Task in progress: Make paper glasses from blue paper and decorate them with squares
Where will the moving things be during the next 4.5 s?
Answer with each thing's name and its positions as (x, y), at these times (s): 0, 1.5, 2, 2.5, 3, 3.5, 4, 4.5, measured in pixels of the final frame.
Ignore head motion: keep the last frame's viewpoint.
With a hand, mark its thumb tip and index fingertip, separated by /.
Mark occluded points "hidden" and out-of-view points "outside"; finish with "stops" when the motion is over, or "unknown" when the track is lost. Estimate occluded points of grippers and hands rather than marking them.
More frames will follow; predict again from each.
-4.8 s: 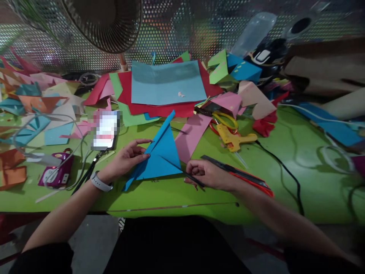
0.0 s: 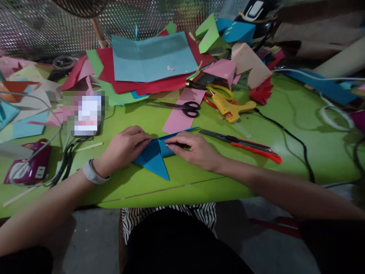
left hand: (150, 141)/(153, 140) (145, 151)/(158, 145) (148, 155)/(158, 149) (147, 153)/(154, 147) (145, 155)/(153, 150) (144, 156)/(153, 149) (145, 156)/(157, 150) (147, 157)/(159, 151)
right hand: (168, 147)/(164, 146) (164, 143)/(163, 137) (169, 163)/(162, 149) (170, 176)/(162, 155) (171, 174)/(163, 156) (170, 168)/(162, 155) stops

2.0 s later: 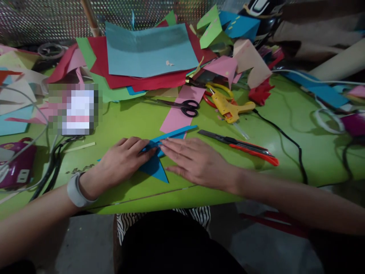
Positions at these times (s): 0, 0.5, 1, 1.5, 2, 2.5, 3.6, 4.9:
folded blue paper: (155, 155) (155, 155) (155, 156) (155, 155) (155, 155) (156, 154) (159, 150) (159, 147)
left hand: (144, 157)/(154, 150) (144, 155)/(151, 148) (141, 158)/(150, 151) (140, 157)/(149, 151) (141, 158)/(154, 152) (143, 160)/(156, 153) (150, 168)/(161, 161) (150, 169)/(160, 164)
right hand: (167, 166)/(159, 150) (167, 179)/(159, 157) (168, 177)/(160, 158) (168, 171)/(159, 156) (168, 170)/(159, 157) (168, 170)/(158, 158) (168, 178)/(162, 157) (162, 157)/(171, 159)

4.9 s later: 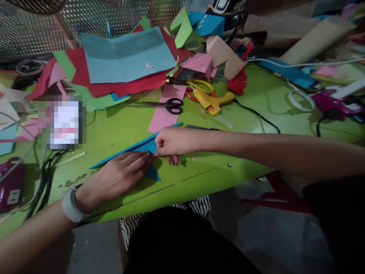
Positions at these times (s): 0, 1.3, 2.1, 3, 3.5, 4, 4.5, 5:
folded blue paper: (149, 148) (150, 154) (144, 161) (142, 158) (139, 155) stops
left hand: (142, 172)/(152, 165) (159, 159)/(145, 174) (134, 158)/(131, 150) (139, 180)/(139, 150) (137, 179)/(138, 151) (138, 181)/(139, 151) (136, 175)/(139, 152) (136, 174)/(139, 150)
right hand: (153, 158)/(161, 159) (158, 160)/(171, 153) (158, 165)/(173, 155) (152, 169)/(148, 164) (142, 165)/(143, 165) (143, 164)/(138, 156) (139, 166)/(143, 166) (143, 160)/(140, 158)

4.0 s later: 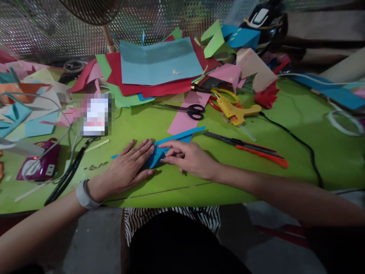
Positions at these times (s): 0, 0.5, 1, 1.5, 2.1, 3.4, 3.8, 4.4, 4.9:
folded blue paper: (157, 151) (157, 149) (158, 150) (159, 151) (159, 150) (162, 147) stops
left hand: (155, 174)/(158, 147) (153, 169)/(157, 148) (153, 168)/(158, 147) (154, 169)/(158, 148) (155, 170)/(160, 146) (148, 165)/(160, 158) (150, 166)/(161, 160) (149, 169)/(162, 159) (149, 169)/(165, 160)
right hand: (161, 159)/(156, 151) (159, 160)/(161, 161) (162, 156)/(158, 153) (167, 163)/(157, 146) (159, 155)/(168, 156) (172, 155)/(166, 156) (175, 155)/(168, 157) stops

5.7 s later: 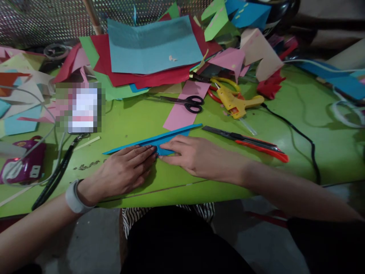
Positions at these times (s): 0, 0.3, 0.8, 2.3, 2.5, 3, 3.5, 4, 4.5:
folded blue paper: (157, 145) (157, 146) (158, 145) (155, 147) (149, 150) (154, 148) stops
left hand: (148, 173)/(159, 159) (150, 174)/(160, 159) (151, 175)/(158, 159) (164, 165)/(143, 175) (150, 165)/(130, 178) (138, 152)/(138, 139) (128, 155)/(135, 148) (143, 160)/(143, 154) (151, 154)/(157, 141)
right hand: (175, 159)/(162, 159) (176, 158)/(163, 161) (157, 159)/(171, 162) (156, 160)/(169, 163) (156, 160)/(170, 162) (174, 155)/(172, 152) (177, 153)/(165, 152) (170, 164)/(158, 158) (174, 146)/(163, 145)

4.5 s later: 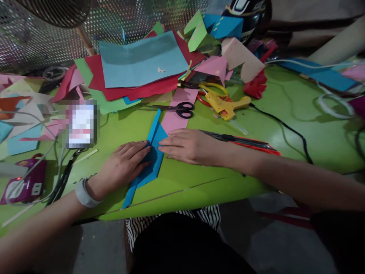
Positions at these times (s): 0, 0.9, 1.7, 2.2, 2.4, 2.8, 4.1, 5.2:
folded blue paper: (151, 155) (156, 155) (158, 157) stops
left hand: (148, 163)/(153, 150) (155, 163)/(153, 152) (158, 176)/(156, 151) (157, 177)/(158, 151) (157, 177)/(159, 149) (157, 176)/(161, 147) (157, 176)/(160, 150) (157, 175)/(160, 147)
right hand: (169, 154)/(158, 153) (163, 149)/(160, 149) (161, 141)/(164, 143) (163, 140)/(166, 141) (163, 139)/(166, 141) (163, 139)/(167, 140) (171, 151)/(162, 143) (171, 151)/(163, 145)

